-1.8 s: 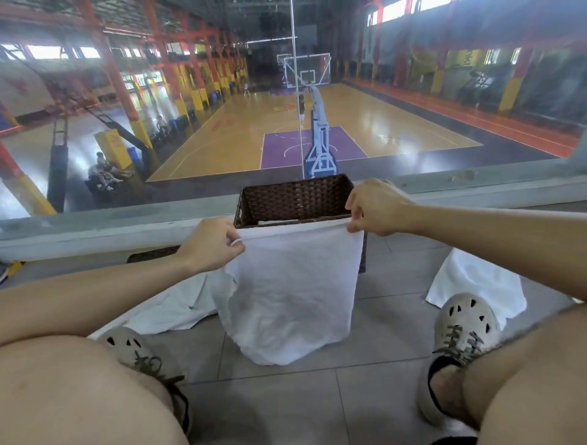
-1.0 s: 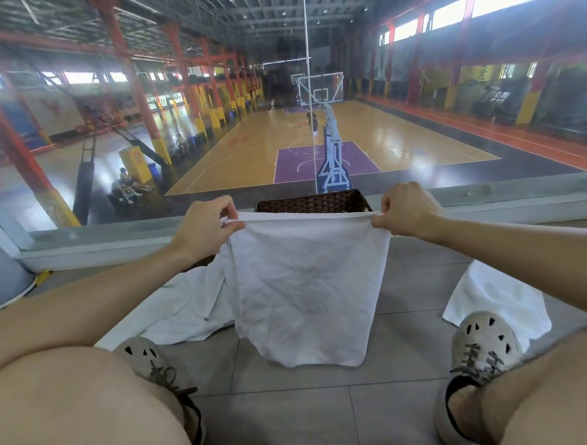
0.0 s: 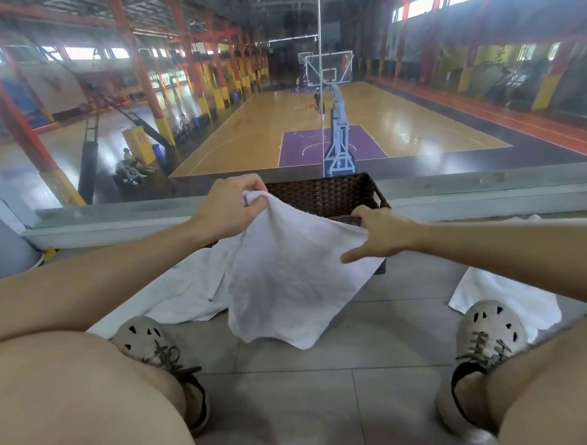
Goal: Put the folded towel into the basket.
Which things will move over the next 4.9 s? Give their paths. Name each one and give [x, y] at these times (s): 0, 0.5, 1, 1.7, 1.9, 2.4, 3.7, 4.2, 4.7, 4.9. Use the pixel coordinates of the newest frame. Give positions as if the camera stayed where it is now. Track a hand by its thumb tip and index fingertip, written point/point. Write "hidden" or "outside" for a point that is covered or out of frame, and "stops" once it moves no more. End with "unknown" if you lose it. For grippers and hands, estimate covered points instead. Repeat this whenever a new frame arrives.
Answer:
white towel: [292, 266] [278, 277] [286, 285] [287, 291] [314, 291] [303, 278] [298, 271] [304, 254] [315, 252] [314, 237]
left hand: [261, 197]/[264, 200] [208, 216]/[206, 213] [219, 210]/[219, 202] [244, 235]/[249, 228] [259, 228]/[258, 223] [294, 230]/[285, 215] [275, 213]/[263, 204] [291, 274]/[290, 231] [275, 276]/[260, 281] [265, 260]/[257, 271]
right hand: [341, 262]/[359, 223] [318, 216]/[319, 205] [320, 255]/[302, 264] [325, 259]/[318, 267] [322, 235]/[324, 241] [303, 220]/[311, 222] [283, 210]/[299, 210] [291, 198]/[303, 198] [325, 168]/[337, 175] [351, 154]/[362, 165]

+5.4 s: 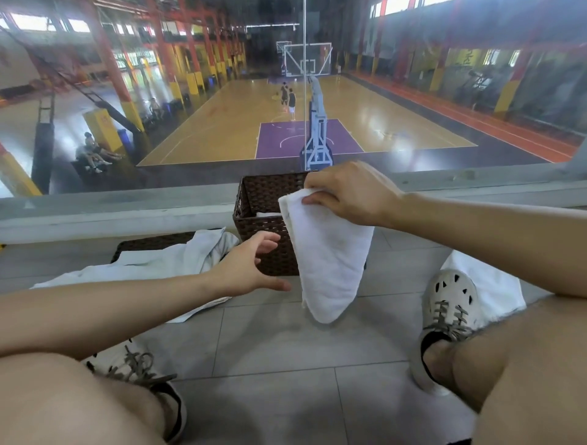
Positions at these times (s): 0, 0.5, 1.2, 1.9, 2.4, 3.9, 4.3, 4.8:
white towel: [328, 252] [291, 232] [303, 333] [305, 335] [294, 333] [256, 332] [276, 296] [289, 242]
left hand: [290, 289]/[281, 241] [245, 294]/[247, 283] [260, 313]/[255, 303] [261, 316]/[260, 317] [298, 337]/[295, 315] [242, 333]/[229, 325] [264, 297]/[262, 290] [263, 217]/[271, 222]
right hand: [306, 195]/[318, 195] [324, 150]/[335, 160] [356, 320]/[364, 308] [362, 302]/[361, 298] [344, 320]/[364, 332] [271, 336]/[287, 345] [317, 277]/[317, 298] [309, 226]/[309, 224]

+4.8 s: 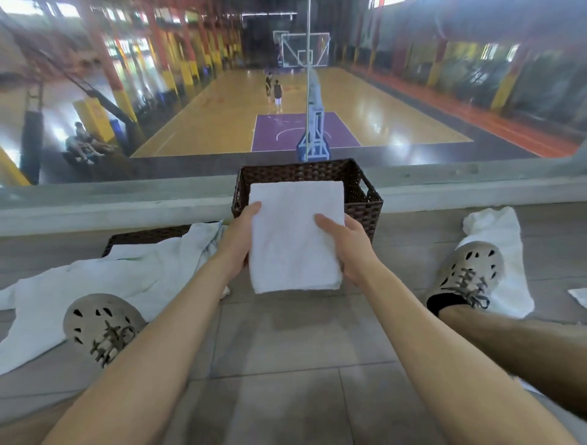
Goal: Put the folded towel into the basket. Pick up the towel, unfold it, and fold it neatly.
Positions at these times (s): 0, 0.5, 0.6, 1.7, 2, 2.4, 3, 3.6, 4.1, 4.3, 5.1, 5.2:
white towel: [295, 236] [298, 133] [301, 126] [327, 218] [328, 221] [336, 197] [336, 197] hidden hidden hidden hidden hidden
white towel with yellowish stain: [503, 246] [503, 246] [503, 246] [503, 246] [503, 246] [503, 246] [503, 246] [416, 261] [352, 219] [315, 240] [341, 256] [332, 253]
left hand: [266, 208]/[274, 214] [270, 139]/[256, 113] [275, 132]/[266, 110] [313, 233]/[309, 209] [319, 236]/[312, 212] [337, 198]/[332, 187] [426, 218]/[423, 210] [374, 211]/[368, 199] [393, 172]/[361, 139] [317, 143]/[313, 131] [209, 200]/[199, 171] [276, 210]/[267, 177]
right hand: [316, 218]/[314, 217] [316, 133]/[313, 133] [315, 126]/[316, 128] [342, 214]/[345, 211] [333, 235]/[328, 211] [338, 186]/[340, 184] [470, 293]/[496, 280] [398, 214]/[406, 208] [369, 123]/[389, 121] [389, 100]/[380, 132] [343, 204]/[342, 198] [338, 208]/[332, 203]

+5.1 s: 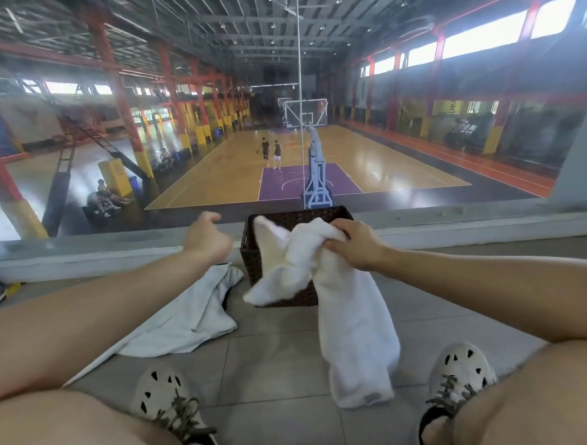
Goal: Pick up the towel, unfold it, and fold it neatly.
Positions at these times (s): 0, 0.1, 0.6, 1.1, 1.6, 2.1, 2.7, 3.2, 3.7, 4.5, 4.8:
white towel with yellowish stain: [335, 289] [326, 286] [304, 304] [304, 292] [308, 268] [305, 298] [294, 320] [297, 326] [302, 321] [322, 322] [325, 319]
left hand: [224, 241]/[217, 219] [274, 246]/[268, 222] [316, 258]/[295, 240] [296, 216]/[266, 225] [275, 193]/[256, 201] [266, 193]/[260, 214] [291, 225]/[294, 233] [297, 223]/[298, 230] [277, 230]/[286, 234] [322, 254]/[300, 252] [293, 273]/[279, 276]
right hand: [325, 240]/[325, 236] [321, 243]/[317, 239] [315, 258]/[325, 251] [299, 259]/[306, 239] [326, 213]/[341, 212] [336, 235]/[353, 237] [302, 279]/[322, 271] [314, 260]/[325, 245] [327, 262]/[327, 265] [315, 228]/[325, 229] [316, 228]/[335, 226]

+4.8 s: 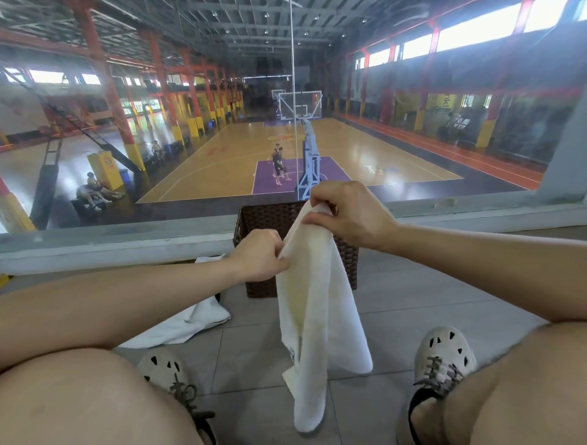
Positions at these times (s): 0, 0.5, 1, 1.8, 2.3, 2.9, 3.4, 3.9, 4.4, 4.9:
white towel with yellowish stain: [316, 307] [301, 318] [273, 300] [312, 301] [315, 300] [311, 294] [270, 287] [290, 291] [288, 253] [286, 272]
left hand: [285, 262]/[271, 265] [263, 270]/[247, 275] [290, 246]/[274, 246] [262, 293]/[240, 292] [264, 292]/[261, 291] [268, 255]/[257, 254] [246, 223]/[235, 219] [238, 232]/[223, 234] [228, 203]/[224, 198] [224, 232]/[222, 224]
right hand: [307, 215]/[325, 214] [341, 231]/[354, 231] [294, 275]/[307, 267] [323, 229]/[324, 233] [321, 227]/[323, 231] [333, 225]/[340, 229] [356, 268]/[365, 262] [371, 236]/[373, 239] [371, 188]/[376, 190] [358, 210]/[362, 210]

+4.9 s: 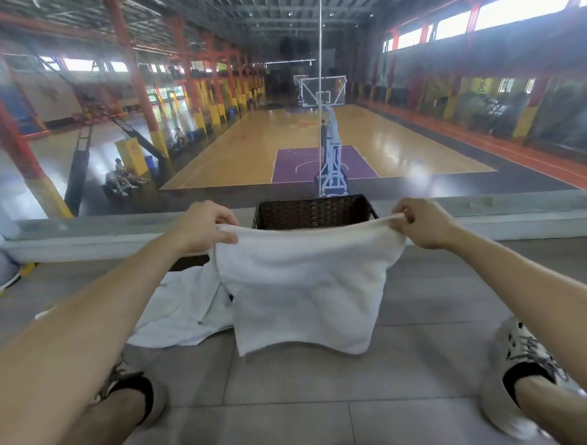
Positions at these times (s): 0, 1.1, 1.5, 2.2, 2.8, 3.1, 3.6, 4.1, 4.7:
white towel with yellowish stain: [307, 284] [321, 287] [312, 300] [316, 314] [307, 301] [313, 276] [335, 347] [335, 380] [326, 384]
left hand: [240, 237]/[237, 228] [245, 228]/[264, 236] [326, 272]/[309, 231] [299, 258]/[302, 255] [306, 253]/[293, 218] [288, 333]/[288, 313] [255, 307]/[250, 313] [300, 379]/[297, 353] [274, 363]/[274, 354]
right hand: [393, 216]/[397, 216] [345, 227]/[348, 205] [353, 242]/[337, 239] [361, 243]/[368, 256] [314, 241]/[327, 240] [325, 208]/[339, 211] [411, 303]/[420, 315] [356, 365]/[361, 341] [369, 352]/[368, 342]

